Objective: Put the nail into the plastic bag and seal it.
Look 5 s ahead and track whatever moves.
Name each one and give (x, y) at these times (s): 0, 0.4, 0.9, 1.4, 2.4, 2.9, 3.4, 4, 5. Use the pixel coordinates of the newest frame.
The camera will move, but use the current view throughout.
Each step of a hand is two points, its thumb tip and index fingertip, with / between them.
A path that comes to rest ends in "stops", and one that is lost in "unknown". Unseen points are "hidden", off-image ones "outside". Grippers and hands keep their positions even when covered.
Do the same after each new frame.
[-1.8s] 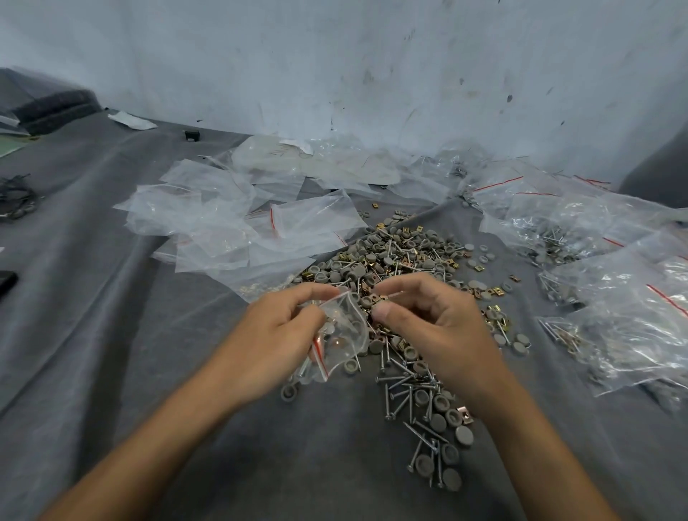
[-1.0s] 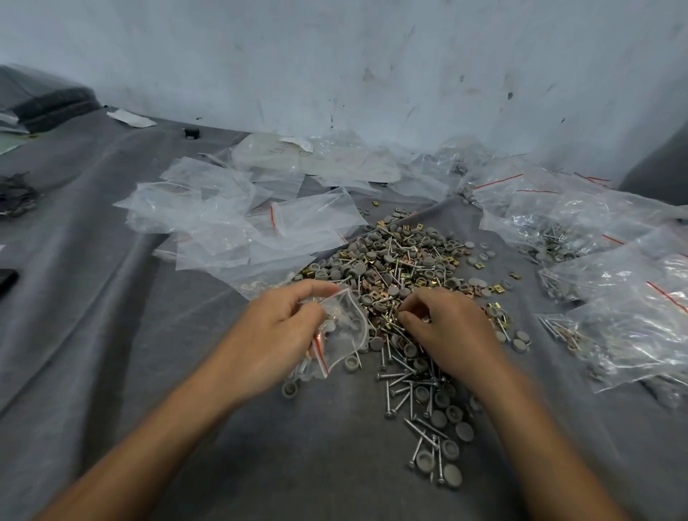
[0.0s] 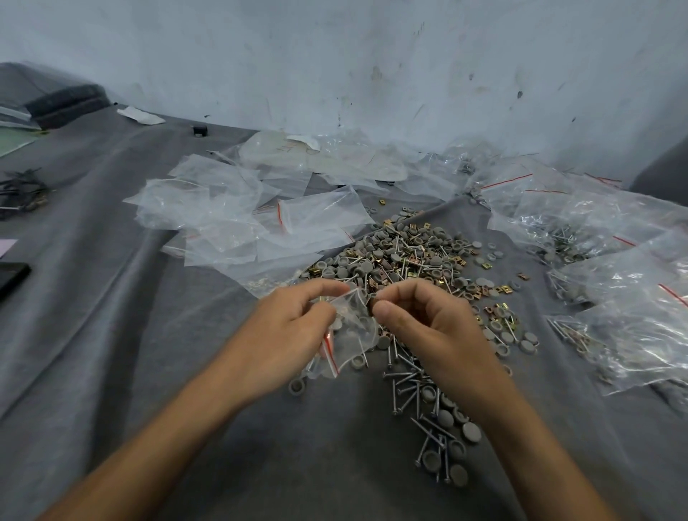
clear zip bag with red strip: (342, 331) (342, 332) (343, 331) (343, 330) (335, 323) (288, 294) (243, 266) (338, 326) (314, 307)
left hand: (329, 304)/(358, 284) (330, 304)/(358, 285) (327, 304)/(357, 281) (326, 303)/(356, 281) (318, 294)/(351, 282) unknown
right hand: (377, 308)/(373, 307) (367, 322)/(368, 302) (432, 302)/(429, 300) (410, 319)/(415, 320) (400, 292)/(396, 282) (391, 308)/(384, 303) (370, 337)/(369, 318) (396, 305)/(396, 299) (366, 329)/(358, 315)

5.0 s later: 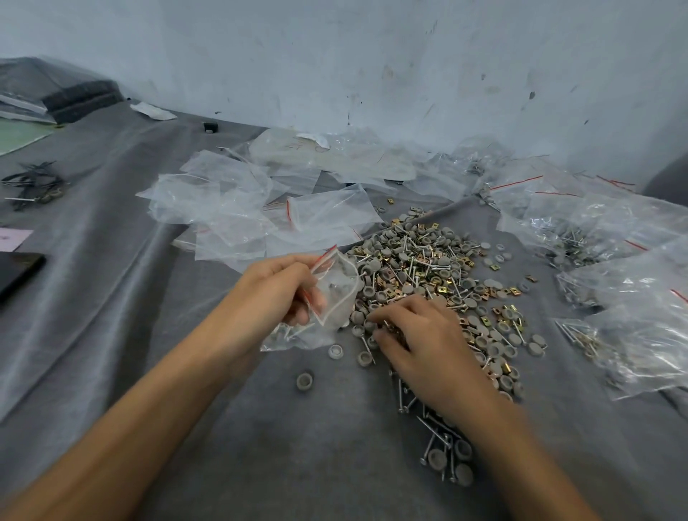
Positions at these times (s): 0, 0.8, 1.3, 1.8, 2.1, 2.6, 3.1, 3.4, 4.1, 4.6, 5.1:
clear zip bag with red strip: (323, 303) (325, 309) (338, 316) (334, 313) (336, 314) (342, 315) (339, 314) (338, 314) (329, 307) stops
round grey plastic cap: (364, 359) (364, 359) (364, 359) (364, 359) (364, 359) (364, 359) (364, 356) (382, 307) hidden hidden hidden
left hand: (308, 285)/(339, 267) (314, 291)/(340, 274) (338, 299)/(357, 281) (330, 295)/(352, 277) (330, 296)/(352, 279) (331, 297)/(353, 281) (331, 295)/(354, 279) (330, 296)/(354, 281) (321, 289)/(344, 272) stops
right hand: (374, 327)/(366, 312) (377, 320)/(382, 322) (388, 302)/(378, 285) (378, 328)/(373, 318) (383, 311)/(379, 307) (404, 293)/(392, 284) (359, 352)/(354, 340) (387, 317)/(378, 304) (334, 359)/(346, 368) (303, 394)/(293, 363) (373, 348)/(374, 340)

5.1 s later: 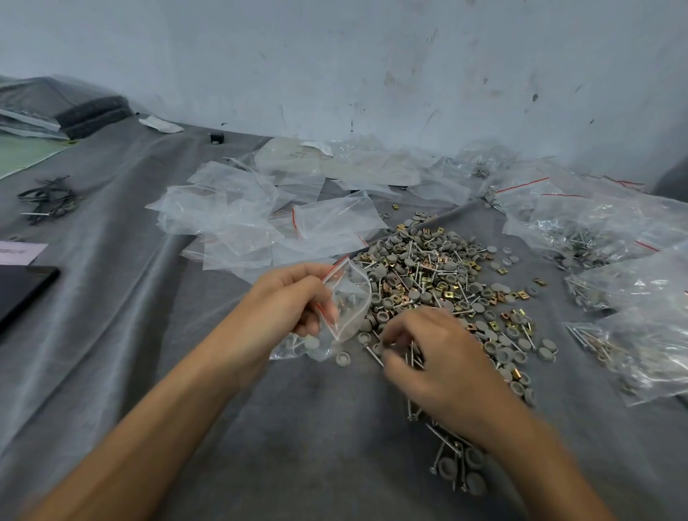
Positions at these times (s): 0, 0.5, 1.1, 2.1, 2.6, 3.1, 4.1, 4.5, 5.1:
clear zip bag with red strip: (334, 314) (341, 319) (346, 321) (340, 318) (341, 319) (344, 320) (366, 306) (351, 316) (375, 346)
left hand: (327, 298)/(352, 278) (335, 302)/(354, 283) (335, 301)/(355, 285) (333, 296)/(351, 278) (334, 298)/(351, 279) (336, 300)/(356, 282) (377, 329)/(360, 299) (334, 235)/(337, 243) (388, 290)/(390, 289)
right hand: (380, 355)/(381, 347) (415, 299)/(409, 288) (412, 319)/(414, 317) (386, 337)/(380, 334) (387, 332)/(376, 323) (425, 296)/(411, 266) (400, 307)/(396, 290) (428, 285)/(420, 289) (388, 313)/(384, 301)

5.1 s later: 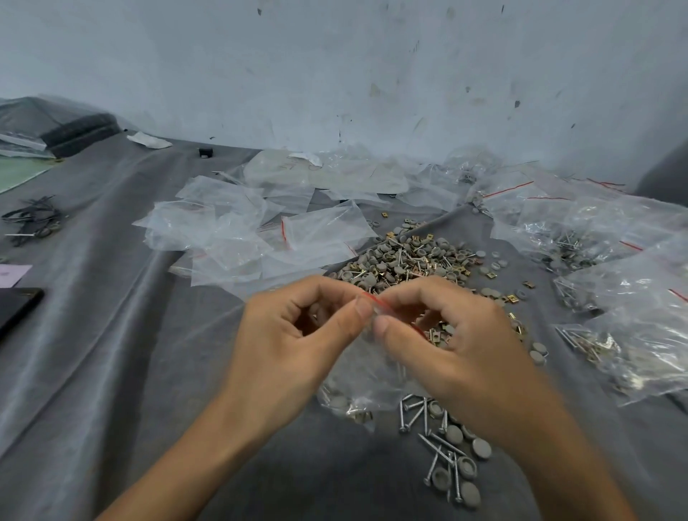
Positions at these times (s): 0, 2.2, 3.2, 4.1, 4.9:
clear zip bag with red strip: (325, 233) (325, 233) (325, 233) (309, 202) (307, 229)

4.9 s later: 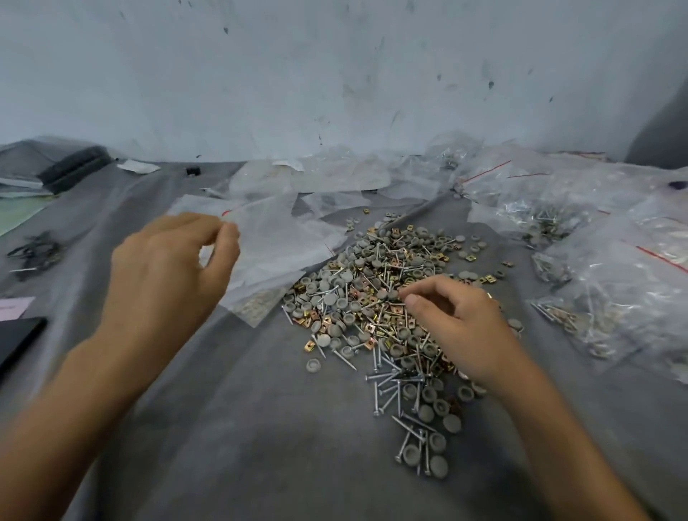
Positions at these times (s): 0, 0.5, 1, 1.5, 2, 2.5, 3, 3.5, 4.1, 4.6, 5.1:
clear zip bag with red strip: (263, 236) (282, 256) (283, 315) (282, 321) (280, 319) (291, 320) (316, 335) (308, 324) (317, 337) (315, 331) (315, 331)
bunch of steel nails: (385, 387) (387, 381) (376, 366) (372, 365) (366, 358) (337, 353) (336, 352) hidden hidden hidden hidden
left hand: (226, 226)/(230, 244) (234, 319)/(275, 262) (320, 346)/(325, 320) (315, 335)/(333, 315) (323, 339)/(330, 326) (326, 339)/(333, 324) (322, 329)/(327, 322) (310, 314)/(311, 307) (328, 328)/(328, 320) (320, 321)/(320, 312) (321, 321)/(321, 312)
right hand: (408, 297)/(401, 299) (371, 396)/(373, 369) (376, 363)/(374, 357) (371, 363)/(373, 356) (369, 360)/(375, 362) (340, 341)/(331, 343) (345, 346)/(339, 334) (358, 357)/(365, 357) (346, 337)/(345, 334) (358, 348)/(362, 350) (358, 339)/(364, 350)

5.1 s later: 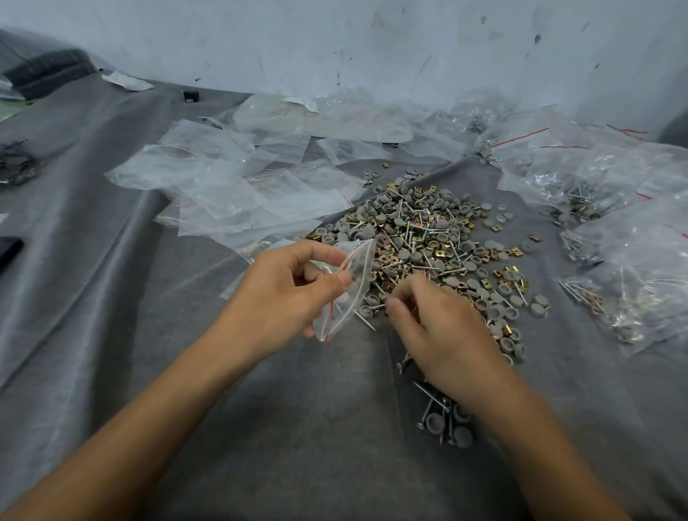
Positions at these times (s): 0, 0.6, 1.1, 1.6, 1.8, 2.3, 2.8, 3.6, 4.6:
right hand: (385, 299)/(389, 311) (393, 283)/(379, 261) (362, 310)/(360, 298) (417, 271)/(411, 269) (412, 267)/(412, 261) (388, 306)/(402, 315) (404, 306)/(415, 314) (411, 309)/(418, 318) (396, 289)/(396, 287)

